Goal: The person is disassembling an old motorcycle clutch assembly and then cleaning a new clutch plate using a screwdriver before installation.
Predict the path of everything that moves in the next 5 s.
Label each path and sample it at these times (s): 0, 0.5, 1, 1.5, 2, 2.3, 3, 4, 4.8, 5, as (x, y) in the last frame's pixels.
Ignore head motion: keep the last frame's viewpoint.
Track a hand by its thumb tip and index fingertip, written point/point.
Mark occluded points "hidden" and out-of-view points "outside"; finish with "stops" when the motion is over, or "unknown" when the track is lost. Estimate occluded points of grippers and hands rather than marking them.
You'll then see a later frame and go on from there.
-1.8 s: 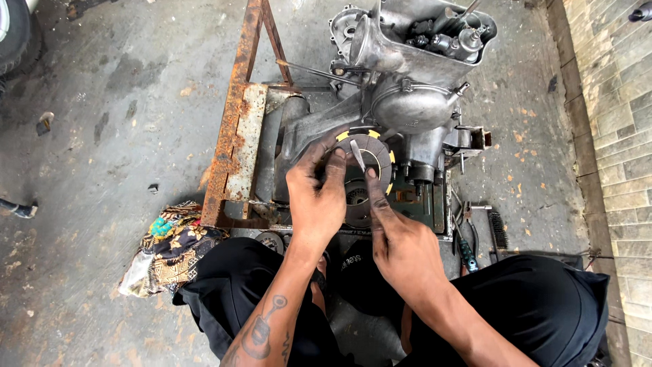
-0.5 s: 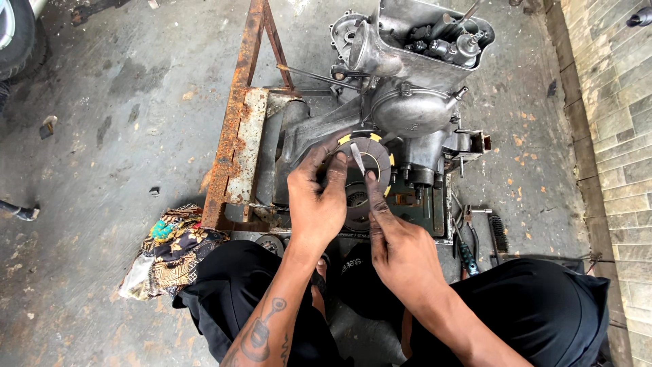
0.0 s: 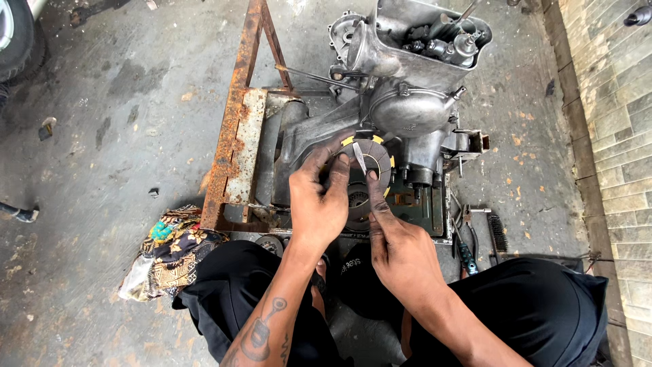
flathead screwdriver: (363, 166) (358, 171) (358, 170) (415, 194) (374, 182) (365, 168) (359, 171) (358, 174) (361, 170) (363, 173)
left hand: (343, 159)/(352, 132) (336, 154)/(344, 130) (333, 154)/(341, 128) (338, 150)/(345, 125) (333, 151)/(341, 125) (338, 153)/(350, 127) (330, 154)/(343, 138) (331, 155)/(344, 136) (338, 155)/(349, 136) (338, 158)/(350, 139)
right hand: (374, 227)/(374, 177) (373, 233)/(368, 180) (377, 222)/(366, 179) (398, 194)/(391, 199) (384, 216)/(384, 170) (376, 216)/(367, 174) (369, 227)/(369, 180) (374, 223)/(369, 180) stops

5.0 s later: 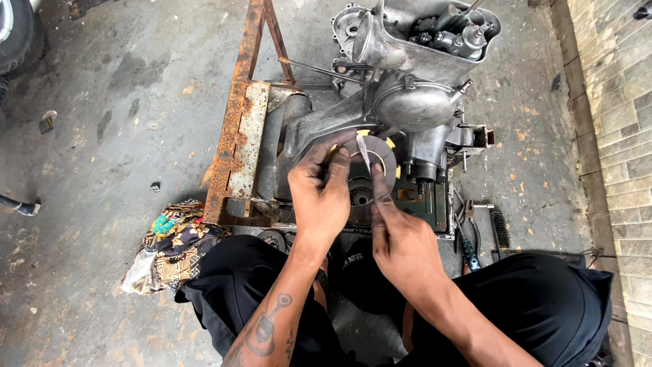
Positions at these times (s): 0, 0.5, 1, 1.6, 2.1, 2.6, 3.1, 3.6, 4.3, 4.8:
flathead screwdriver: (369, 167) (398, 188) (428, 189) (372, 163) (371, 160) (367, 165) (365, 166) (370, 163) (365, 167) (356, 175)
left hand: (344, 152)/(357, 133) (339, 148)/(351, 125) (354, 153)/(347, 147) (342, 146)/(356, 131) (346, 147)/(361, 144) (345, 148)/(358, 152) (341, 146)/(355, 158) (346, 148)/(354, 165) (341, 148)/(353, 158) (328, 141)/(338, 155)
right hand: (381, 212)/(377, 169) (388, 201)/(408, 145) (411, 185)/(406, 204) (387, 212)/(383, 166) (384, 214)/(378, 169) (381, 231)/(376, 174) (376, 230)/(373, 176) (382, 229)/(378, 172) (376, 230)/(374, 176) (370, 232)/(366, 182)

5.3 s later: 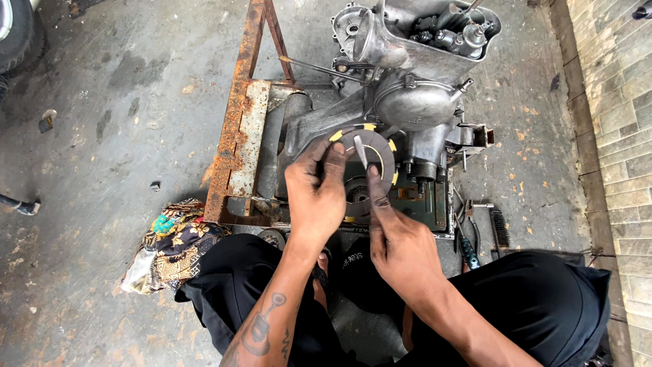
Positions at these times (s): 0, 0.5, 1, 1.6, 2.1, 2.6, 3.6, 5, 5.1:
ring-shaped clutch plate with yellow tabs: (360, 170) (360, 168) (366, 169) (368, 170) (367, 168) (371, 170) (372, 181) (369, 169) (372, 173)
flathead screwdriver: (365, 163) (387, 199) (379, 192) (374, 187) (373, 194) (375, 189) (435, 192) (371, 164) (374, 161)
left hand: (339, 144)/(354, 148) (328, 148)/(345, 144) (337, 149)/(354, 152) (344, 147)/(359, 155) (339, 147)/(361, 148) (344, 148)/(357, 152) (362, 156)/(357, 135) (350, 153)/(363, 132) (357, 157)/(369, 135)
right hand: (379, 230)/(375, 172) (384, 214)/(378, 183) (381, 212)/(376, 167) (380, 210)/(369, 172) (378, 215)/(364, 176) (381, 208)/(367, 171) (416, 184)/(411, 210) (379, 218)/(375, 171) (383, 216)/(379, 169)

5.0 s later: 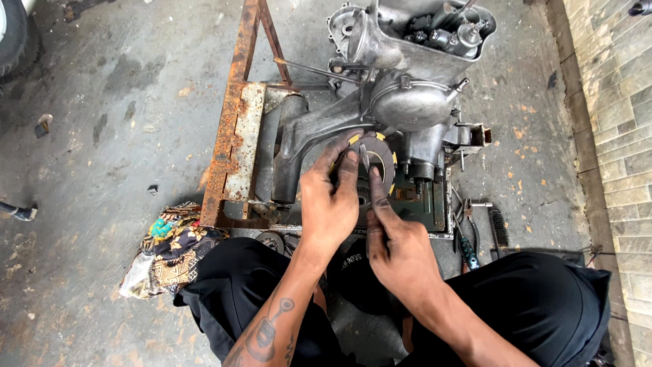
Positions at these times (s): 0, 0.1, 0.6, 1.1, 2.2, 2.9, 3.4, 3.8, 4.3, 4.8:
ring-shaped clutch plate with yellow tabs: (366, 171) (369, 176) (369, 172) (368, 175) (364, 174) (352, 171) (371, 180) (368, 176) stops
flathead screwdriver: (368, 166) (371, 163) (370, 165) (370, 166) (366, 167) (391, 205) (428, 195) (389, 187) (370, 164) (368, 167)
left hand: (346, 156)/(359, 134) (354, 160)/(365, 137) (354, 156)/(361, 136) (355, 157)/(364, 138) (351, 155)/(358, 137) (325, 150)/(333, 131) (352, 154)/(351, 141) (348, 151)/(359, 121) (350, 154)/(368, 128) (345, 155)/(361, 130)
right hand: (376, 221)/(372, 173) (380, 219)/(376, 172) (377, 223)/(380, 171) (380, 227)/(380, 172) (374, 226)/(377, 172) (388, 221)/(398, 163) (410, 186)/(400, 207) (393, 205)/(393, 159) (380, 214)/(372, 170) (380, 218)/(371, 176)

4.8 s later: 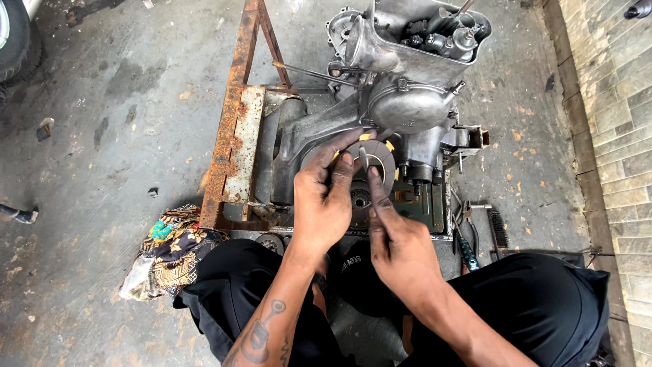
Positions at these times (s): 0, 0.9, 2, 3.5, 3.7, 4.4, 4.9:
flathead screwdriver: (366, 167) (370, 161) (426, 191) (363, 167) (364, 170) (364, 168) (366, 165)
left hand: (343, 155)/(358, 130) (348, 158)/(363, 133) (330, 149)/(343, 124) (344, 161)/(362, 136) stops
right hand: (377, 218)/(369, 176) (379, 213)/(373, 168) (414, 186)/(409, 166) (378, 212)/(369, 173) (375, 217)/(368, 174) (377, 212)/(369, 171) (381, 213)/(374, 170)

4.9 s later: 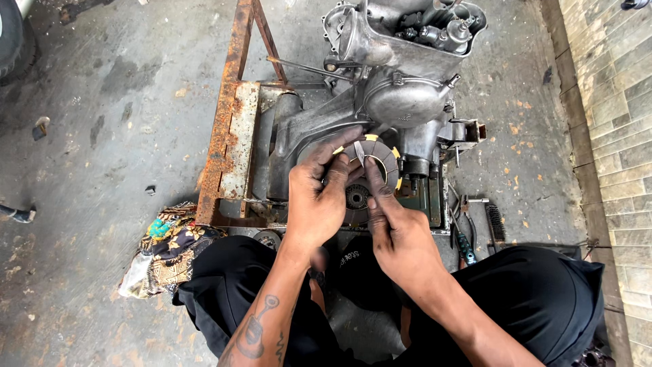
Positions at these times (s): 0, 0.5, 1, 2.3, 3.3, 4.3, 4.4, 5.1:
ring-shaped clutch plate with yellow tabs: (365, 177) (367, 181) (351, 170) (360, 170) (362, 174) (364, 177) (367, 178) (361, 176)
flathead screwdriver: (362, 160) (364, 161) (408, 188) (361, 163) (362, 161) (364, 161) (366, 160) (362, 165)
left hand: (342, 156)/(360, 129) (346, 156)/(363, 128) (320, 146)/(327, 120) (339, 154)/(350, 127) (338, 155)/(352, 129) (342, 157)/(358, 132) stops
right hand: (377, 208)/(370, 165) (375, 203)/(367, 160) (401, 180)/(392, 168) (371, 209)/(364, 167) (372, 208)/(365, 164) (367, 205)/(355, 170) (365, 205)/(355, 170) (373, 211)/(368, 165)

